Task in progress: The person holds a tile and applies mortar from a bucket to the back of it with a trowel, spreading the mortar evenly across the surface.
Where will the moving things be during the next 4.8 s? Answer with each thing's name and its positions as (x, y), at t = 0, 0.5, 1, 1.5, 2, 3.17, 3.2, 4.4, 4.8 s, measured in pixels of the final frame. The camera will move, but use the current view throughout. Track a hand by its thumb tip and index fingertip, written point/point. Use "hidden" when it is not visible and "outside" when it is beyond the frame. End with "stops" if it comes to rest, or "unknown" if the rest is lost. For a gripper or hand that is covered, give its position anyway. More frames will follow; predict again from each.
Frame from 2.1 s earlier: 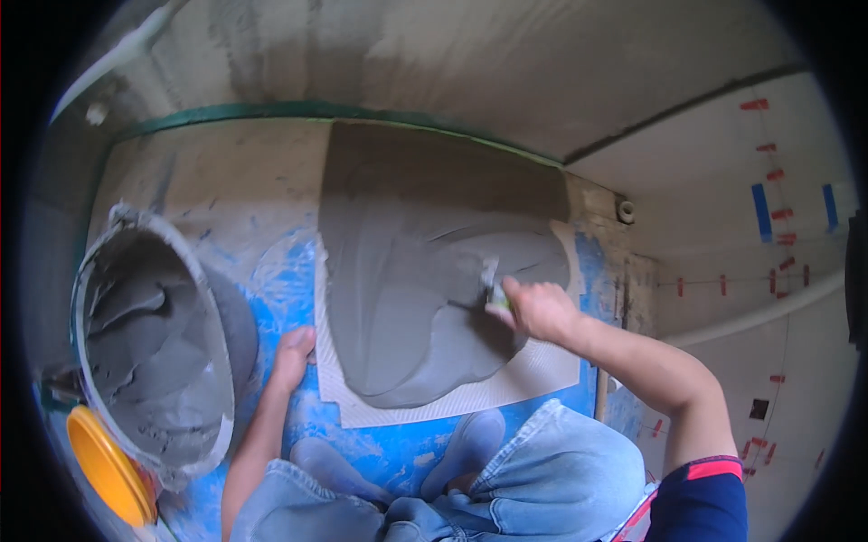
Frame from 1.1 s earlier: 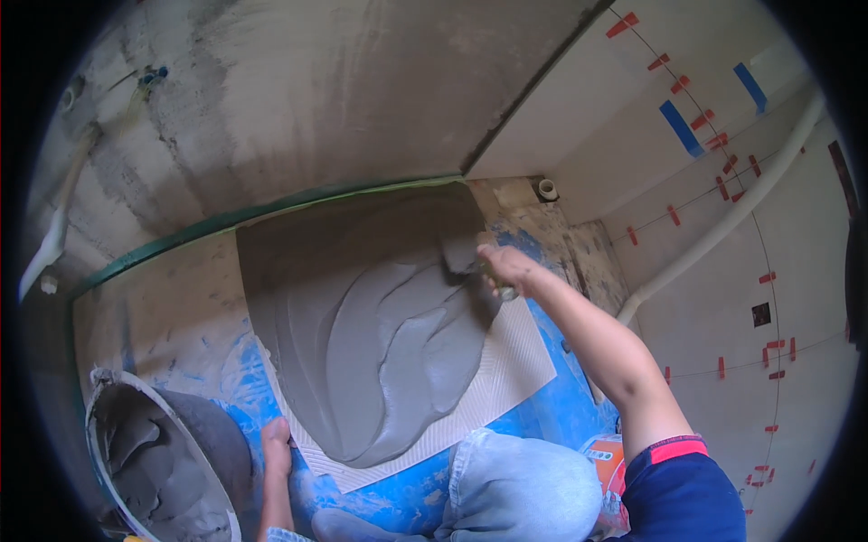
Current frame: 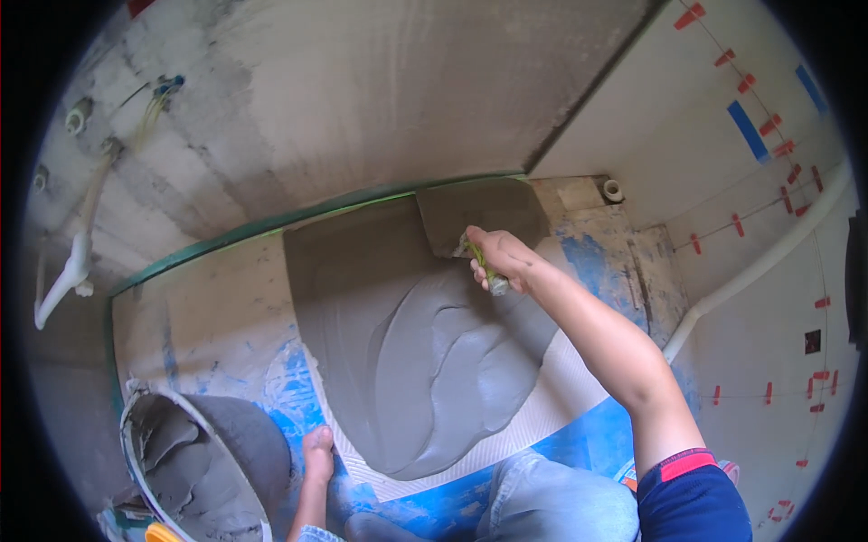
trowel with green handle: (452, 236) (313, 279) (422, 260) (314, 269) (313, 306) (561, 328) (573, 320) (580, 237) (551, 329)
left hand: (326, 426)/(331, 446) (334, 425)/(341, 442) (340, 424)/(349, 431) (341, 423)/(350, 433) (344, 420)/(352, 428) (322, 424)/(325, 440) stops
right hand: (470, 229)/(470, 254) (320, 276)/(326, 306) (433, 265)/(430, 282) (318, 279)/(339, 285) (338, 309)/(359, 332) (579, 357)/(584, 360) (585, 354)/(592, 353) (590, 252)/(590, 263) (589, 332)/(593, 361)

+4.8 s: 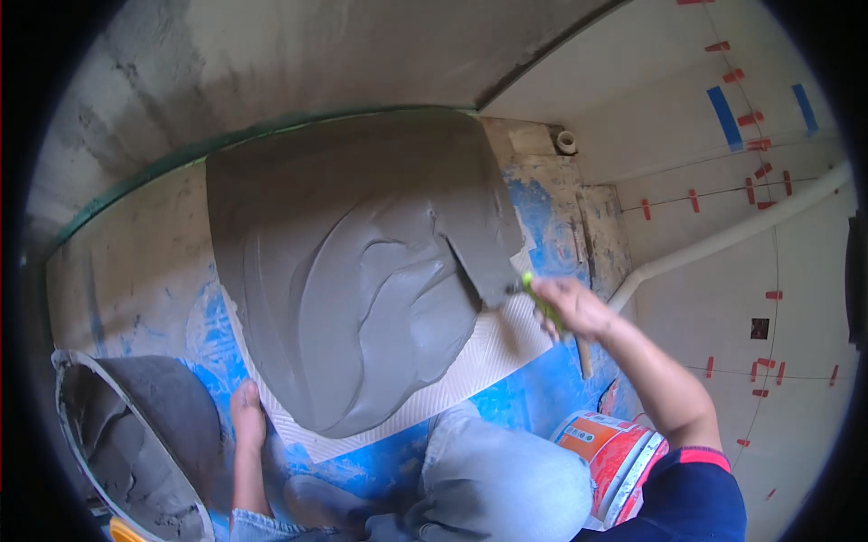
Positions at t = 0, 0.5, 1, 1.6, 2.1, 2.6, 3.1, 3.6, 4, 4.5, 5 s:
trowel with green handle: (494, 271) (515, 338) (403, 431) (442, 431) (412, 402) (482, 362) (460, 396) (534, 369) (532, 408) (521, 378) (544, 328)
left hand: (251, 381)/(257, 398) (251, 381)/(264, 386) (255, 378)/(268, 369) (258, 379)/(267, 373) (260, 379)/(271, 377) (253, 379)/(265, 376) (244, 382)/(256, 370) (242, 381)/(255, 369) (236, 381)/(248, 369) stops
right hand: (536, 278)/(539, 309) (535, 381)/(548, 368) (434, 477)/(442, 454) (480, 471)/(484, 451) (444, 447)/(456, 428) (507, 383)/(494, 396) (493, 427)/(482, 427) (551, 402)/(536, 410) (527, 451)/(519, 451) (507, 427)/(516, 426) (563, 354)/(554, 369)

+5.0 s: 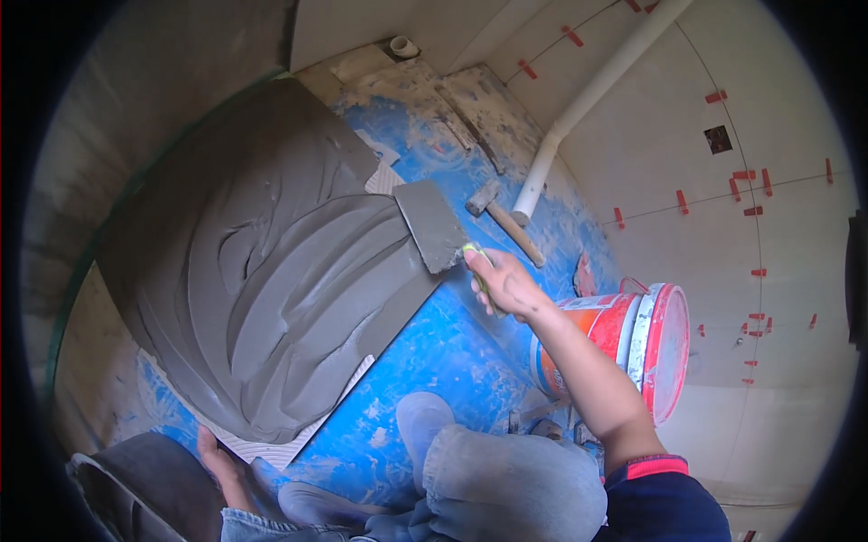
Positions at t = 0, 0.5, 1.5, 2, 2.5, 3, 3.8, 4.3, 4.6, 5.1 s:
trowel with green handle: (438, 236) (513, 258) (431, 256) (403, 249) (460, 202) (452, 182) (491, 153) (502, 145) (479, 182) (445, 222)
right hand: (472, 255)/(477, 276) (523, 300)/(534, 300) (463, 292)/(452, 306) (430, 291)/(437, 278) (482, 236)/(492, 230) (480, 235)/(491, 217) (518, 210)/(525, 179) (528, 203)/(535, 170) (517, 218)/(514, 221) (478, 240)/(473, 249)

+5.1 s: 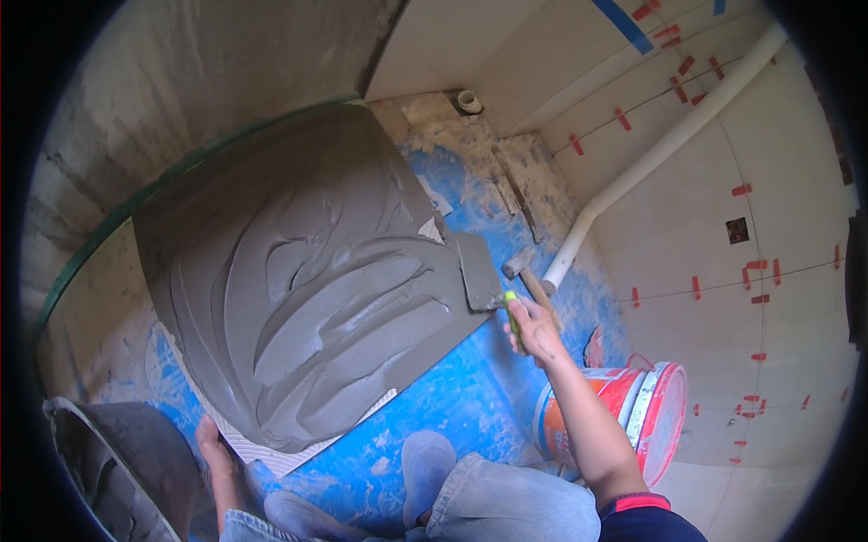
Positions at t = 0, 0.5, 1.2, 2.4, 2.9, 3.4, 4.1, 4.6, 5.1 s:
trowel with green handle: (483, 279) (381, 298) (451, 274) (329, 305) (293, 420) (326, 446) (406, 398) (380, 424) (384, 441)
left hand: (206, 415)/(218, 403) (205, 414)/(220, 406) (207, 412)/(220, 404) (208, 412)/(223, 407) (214, 410)/(233, 420) (218, 401)/(237, 411) (211, 410)/(230, 424) stops
right hand: (511, 301)/(504, 308) (425, 340)/(426, 305) (477, 308)/(484, 287) (366, 333)/(376, 314) (332, 437)/(349, 432) (380, 466)/(387, 439) (454, 428)/(464, 401) (443, 439)/(438, 424) (458, 437)/(447, 423)

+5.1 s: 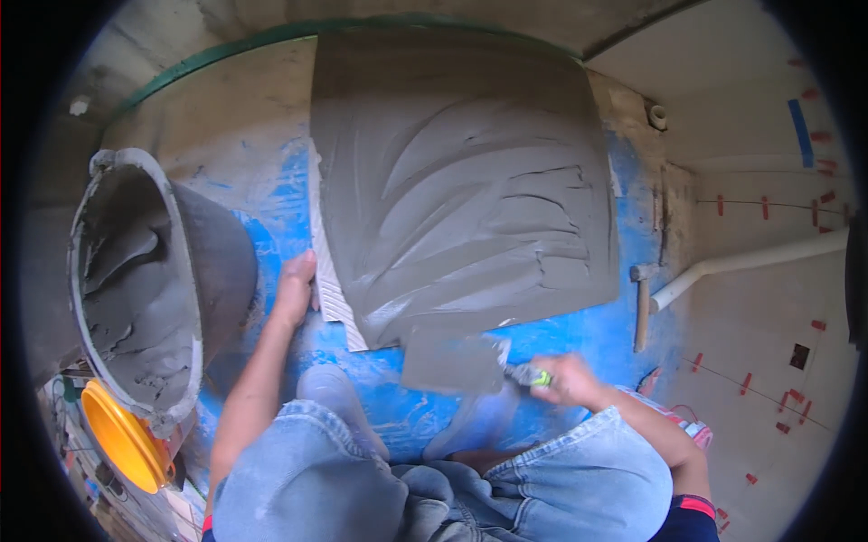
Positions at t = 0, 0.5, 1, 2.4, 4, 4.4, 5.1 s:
trowel with green handle: (464, 363) (487, 362) (430, 356) (454, 301) (330, 199) (316, 211) (399, 288)
left hand: (309, 252)/(322, 272) (307, 250)/(324, 268) (317, 251)/(329, 273) (310, 261)/(326, 282) (329, 376)/(342, 396) (330, 370)/(342, 391) (331, 371)/(341, 388)
right hand: (535, 392)/(532, 375) (549, 379)/(548, 365) (492, 391)/(497, 374) (546, 330)/(549, 312) (408, 197)/(434, 170) (383, 222)/(381, 193) (482, 331)/(479, 288)

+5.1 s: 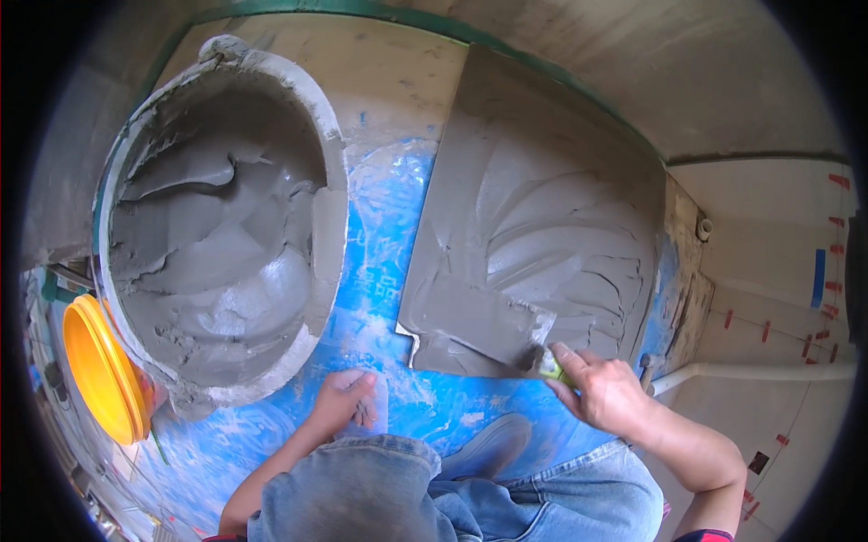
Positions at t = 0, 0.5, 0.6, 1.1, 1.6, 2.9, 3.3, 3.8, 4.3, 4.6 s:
trowel with green handle: (491, 325) (533, 348) (545, 358) (570, 389) (576, 384) (512, 337) (567, 317) (578, 353) (542, 279) (605, 248)
left hand: (372, 376)/(374, 394) (367, 374)/(369, 394) (366, 374)/(369, 393) (355, 369)/(358, 388) (354, 369)/(356, 391) (361, 368)/(360, 390) (360, 366)/(361, 390) (349, 363)/(352, 391) stops
right hand: (557, 383)/(562, 347) (577, 403)/(584, 380) (585, 406)/(593, 384) (590, 435)/(593, 426) (598, 430)/(583, 433) (555, 392)/(545, 391) (585, 363)/(592, 357) (602, 396)/(608, 387) (562, 334)/(551, 344) (608, 290)/(623, 265)

